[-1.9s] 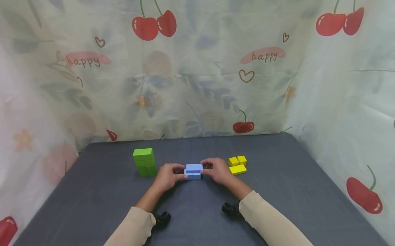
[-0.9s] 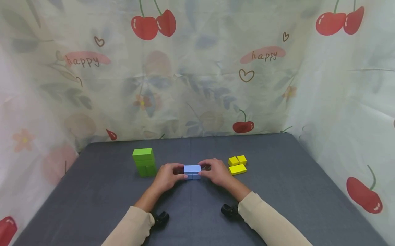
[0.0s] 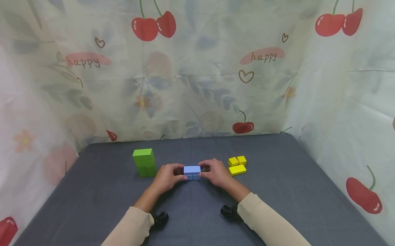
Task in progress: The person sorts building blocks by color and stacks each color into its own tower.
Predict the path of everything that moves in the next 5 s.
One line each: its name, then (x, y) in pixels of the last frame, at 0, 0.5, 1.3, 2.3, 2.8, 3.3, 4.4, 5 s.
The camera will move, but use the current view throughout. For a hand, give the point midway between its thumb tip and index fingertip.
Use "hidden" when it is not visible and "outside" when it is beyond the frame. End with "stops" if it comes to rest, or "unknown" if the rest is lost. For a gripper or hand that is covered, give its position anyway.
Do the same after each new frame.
left hand: (187, 171) (187, 171) (187, 167) (217, 175) (227, 174) (228, 169) stops
right hand: (199, 168) (199, 168) (203, 167) (224, 169) (233, 167) (237, 165) stops

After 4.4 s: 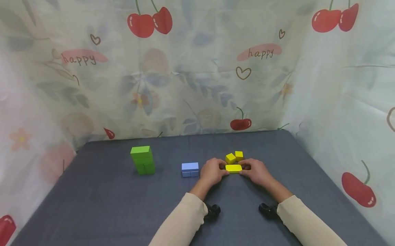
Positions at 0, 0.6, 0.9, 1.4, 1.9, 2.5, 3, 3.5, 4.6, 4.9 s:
right hand: (238, 166) (237, 163) (235, 159) (231, 157) (232, 155) (234, 160) (233, 161) (232, 160) (239, 150) (239, 150)

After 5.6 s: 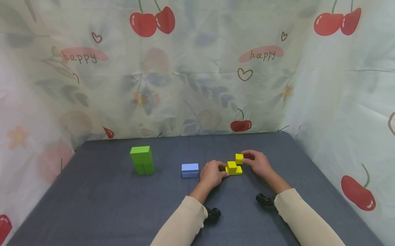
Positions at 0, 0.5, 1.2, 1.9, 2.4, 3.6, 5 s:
left hand: (227, 167) (227, 167) (227, 167) (226, 167) (225, 167) (226, 168) (210, 179)

